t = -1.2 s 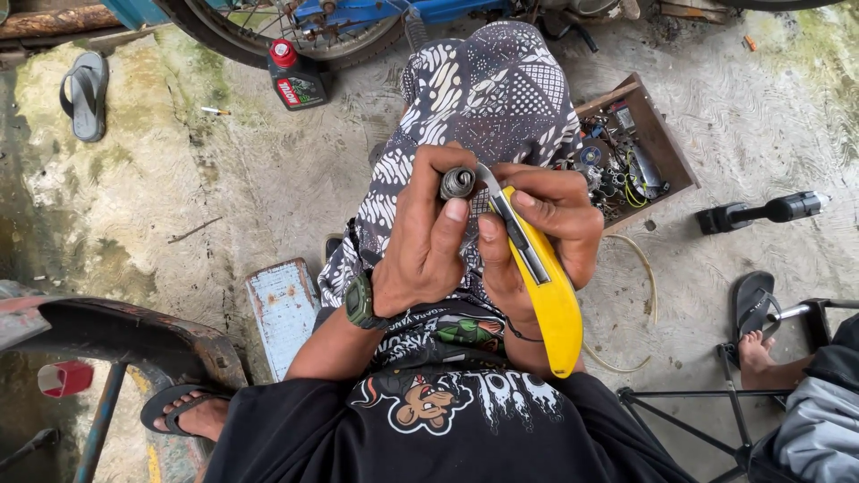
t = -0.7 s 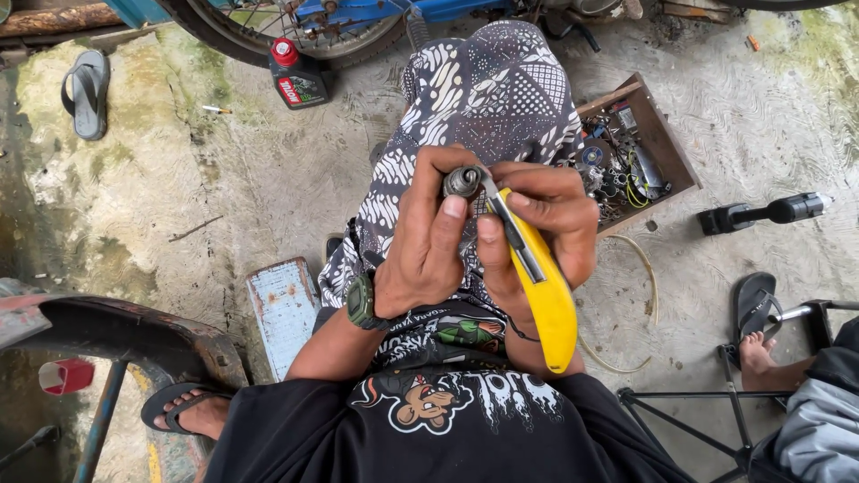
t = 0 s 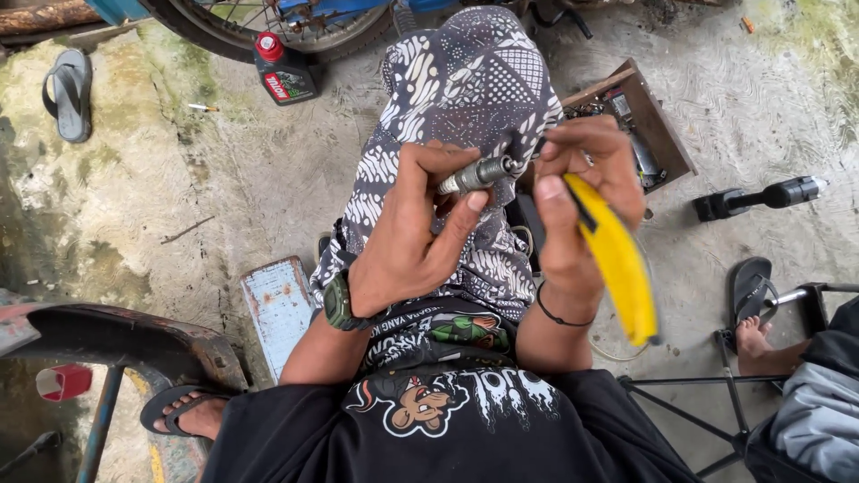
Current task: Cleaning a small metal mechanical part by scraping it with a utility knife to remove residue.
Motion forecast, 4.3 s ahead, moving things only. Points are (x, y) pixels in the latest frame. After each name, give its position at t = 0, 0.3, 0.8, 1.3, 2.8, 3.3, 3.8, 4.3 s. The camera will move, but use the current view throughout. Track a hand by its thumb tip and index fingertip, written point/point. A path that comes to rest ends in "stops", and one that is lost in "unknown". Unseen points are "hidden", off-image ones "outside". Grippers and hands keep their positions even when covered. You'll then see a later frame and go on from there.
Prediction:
metal spark plug: (479, 174) (484, 189) (485, 186) (481, 187) (469, 184) (474, 186) (473, 197) (474, 183)
yellow utility knife: (611, 255) (574, 270) (574, 262) (581, 263) (554, 260) (572, 261) stops
left hand: (475, 198)/(466, 156) (472, 209)/(460, 172) (473, 203)/(468, 168) (473, 208)/(474, 162) (444, 183)/(456, 146) (474, 200)/(475, 166) (443, 177)/(478, 215) (471, 194)/(479, 162)
right hand: (544, 173)/(545, 142) (493, 207)/(508, 169) (492, 203)/(498, 166) (492, 203)/(497, 171) (470, 195)/(476, 167) (478, 198)/(485, 169) (479, 208)/(479, 178) (487, 190)/(489, 164)

